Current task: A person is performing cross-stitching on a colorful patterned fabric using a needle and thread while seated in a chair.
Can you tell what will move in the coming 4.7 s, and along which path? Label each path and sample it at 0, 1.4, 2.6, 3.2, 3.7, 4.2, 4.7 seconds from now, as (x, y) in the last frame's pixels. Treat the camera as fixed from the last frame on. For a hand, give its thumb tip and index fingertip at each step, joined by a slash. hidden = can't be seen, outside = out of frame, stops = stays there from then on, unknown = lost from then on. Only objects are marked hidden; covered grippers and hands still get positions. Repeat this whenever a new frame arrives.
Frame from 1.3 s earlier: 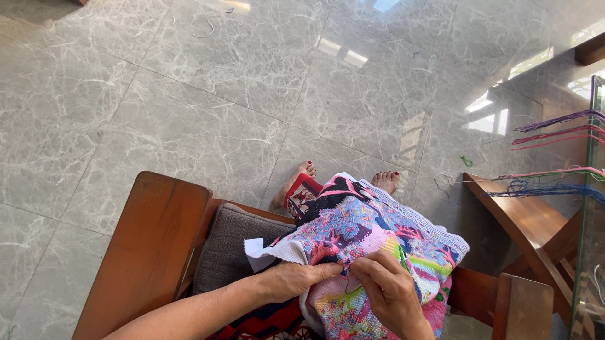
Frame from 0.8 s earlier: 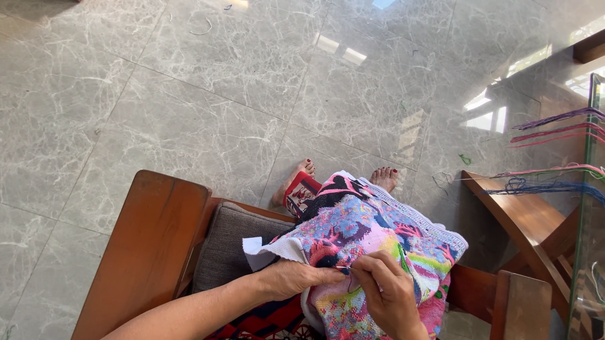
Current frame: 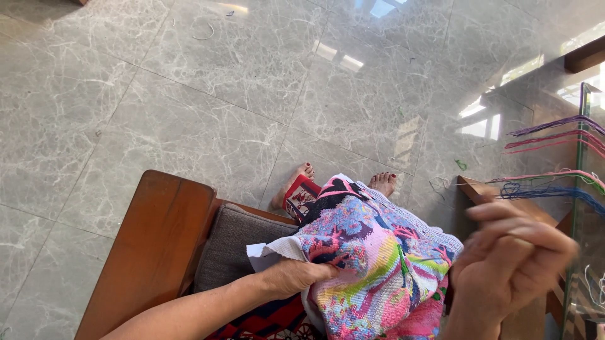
needle with dark blue thread: hidden (352, 262) (348, 263) (349, 270) (339, 269) (349, 309) (359, 304)
left hand: (344, 272)/(346, 252) (347, 266)/(352, 255) (341, 263)/(352, 259) (344, 261)/(351, 258) (348, 269)/(351, 256) (346, 268)/(346, 244) (347, 277)/(355, 261)
right hand: (521, 229)/(520, 237) (358, 271)/(353, 261) (353, 268)/(349, 262) (359, 267)/(359, 266) (346, 272)/(344, 262) (387, 327)/(393, 331) (371, 311)/(367, 306)

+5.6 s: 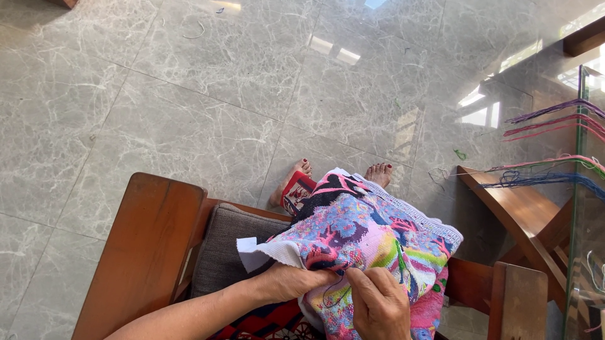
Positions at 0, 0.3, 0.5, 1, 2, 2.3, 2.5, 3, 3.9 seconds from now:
needle with dark blue thread: (343, 274) (343, 270) (343, 272) (346, 282) (344, 279) (341, 278) (342, 278) (347, 276) (343, 250)
left hand: (344, 269)/(349, 260) (342, 265)/(344, 259) (338, 264)/(341, 267) (343, 280)/(343, 280) (341, 277)/(341, 276) (338, 277)/(334, 275) (340, 277)/(339, 276) (339, 288)/(334, 290) (341, 277)/(350, 260)
right hand: (352, 276)/(350, 270) (348, 274)/(346, 271) (347, 273)/(345, 274) (347, 287)/(349, 283) (344, 286)/(346, 281) (342, 285)/(343, 280) (342, 284)/(344, 281) (348, 287)/(354, 268) (357, 233)/(352, 240)

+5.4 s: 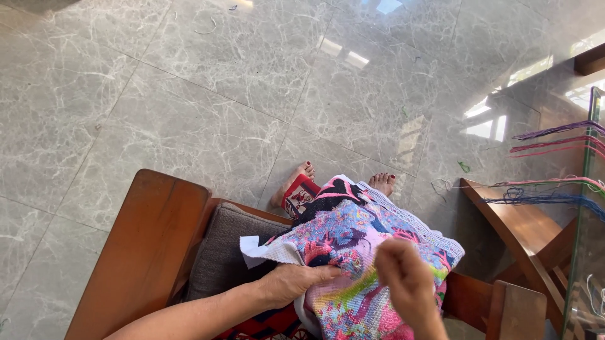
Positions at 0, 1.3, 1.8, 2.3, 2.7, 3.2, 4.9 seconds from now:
needle with dark blue thread: (374, 255) (344, 265) (345, 265) (344, 267) (344, 269) (344, 269) hidden
left hand: (344, 271)/(351, 259) (339, 270)/(337, 257) (344, 265)/(348, 250) (343, 269)/(349, 255) (342, 262)/(346, 252) (339, 266)/(347, 257) (350, 283)/(354, 255)
right hand: (383, 256)/(377, 258) (353, 275)/(350, 264) (352, 274)/(350, 264) (353, 273)/(349, 265) (353, 272)/(349, 269) (351, 273)/(348, 268) (400, 318)/(396, 324)

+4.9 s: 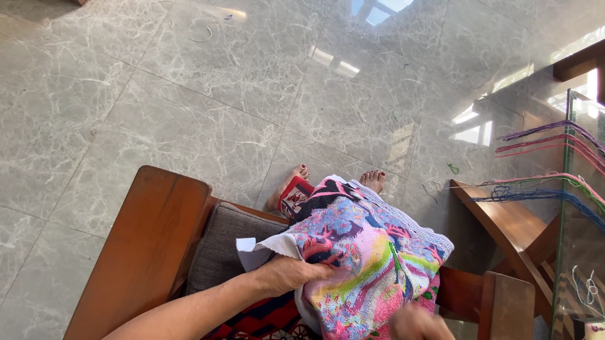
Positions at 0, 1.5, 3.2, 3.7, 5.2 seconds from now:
left hand: (344, 270)/(347, 246) (336, 258)/(341, 253) (343, 277)/(341, 253) (337, 261)/(346, 250) (336, 257)/(339, 246)
right hand: (392, 307)/(389, 314) (348, 262)/(345, 261) (517, 322)/(531, 325) (348, 267)/(345, 257) (347, 262)/(342, 257)

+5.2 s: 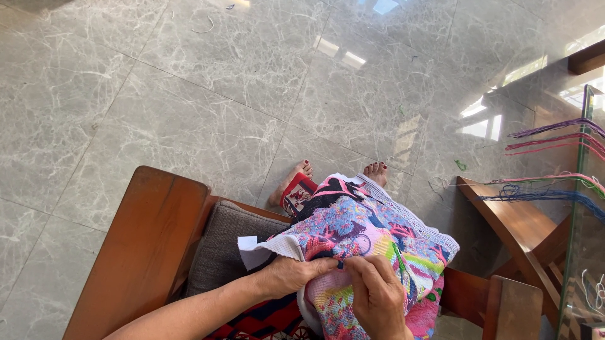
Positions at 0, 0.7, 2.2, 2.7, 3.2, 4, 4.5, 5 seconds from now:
colorful cross-stitch fabric: (361, 247) (361, 247) (359, 252) (361, 252) (363, 253) (370, 255) (372, 258) (368, 254)
needle with dark blue thread: (341, 263) (341, 269) hidden (343, 273) (345, 275) (347, 282) (352, 293) (349, 289)
left hand: (341, 261)/(345, 249) (340, 262)/(348, 257) (342, 275)/(346, 252) (341, 277)/(349, 267) (342, 277)/(351, 262) (343, 269)/(341, 277) (347, 280)/(349, 284) (345, 277)/(349, 273)
right hand: (353, 266)/(348, 261) (350, 270)/(347, 264) (378, 291)/(377, 288) (351, 278)/(352, 269) (354, 281)/(354, 270) (350, 284)/(350, 283) (353, 298)/(357, 294) (352, 294)/(355, 287)

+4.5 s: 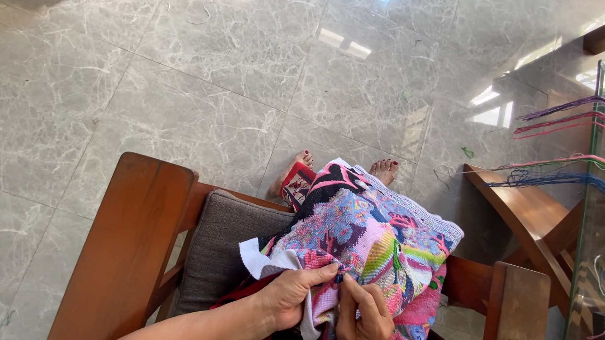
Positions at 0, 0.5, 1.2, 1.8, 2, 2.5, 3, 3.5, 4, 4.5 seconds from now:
colorful cross-stitch fabric: (364, 242) (360, 238) (360, 237) (360, 236) (358, 236) (350, 233) (352, 229) stops
needle with dark blue thread: (340, 277) (337, 272) (335, 271) (334, 270) (336, 270) (334, 263) (331, 248) (325, 244) (392, 189) (333, 246)
left hand: (338, 264)/(340, 269) (336, 261)/(340, 258) (336, 261)/(333, 269) (335, 268)/(329, 266) (335, 265)/(333, 263) (325, 275)/(333, 263) (322, 261)/(336, 249) (325, 258)/(334, 242) (320, 260)/(335, 240) (329, 246)/(332, 242)
right hand: (342, 282)/(345, 277) (341, 277)/(343, 270) (337, 275)/(337, 272) (335, 274)/(337, 272) (335, 276)/(344, 268) (335, 268)/(341, 238) (328, 264)/(330, 232) (331, 232)/(329, 236) (438, 166)/(434, 170) (344, 251)/(338, 241)

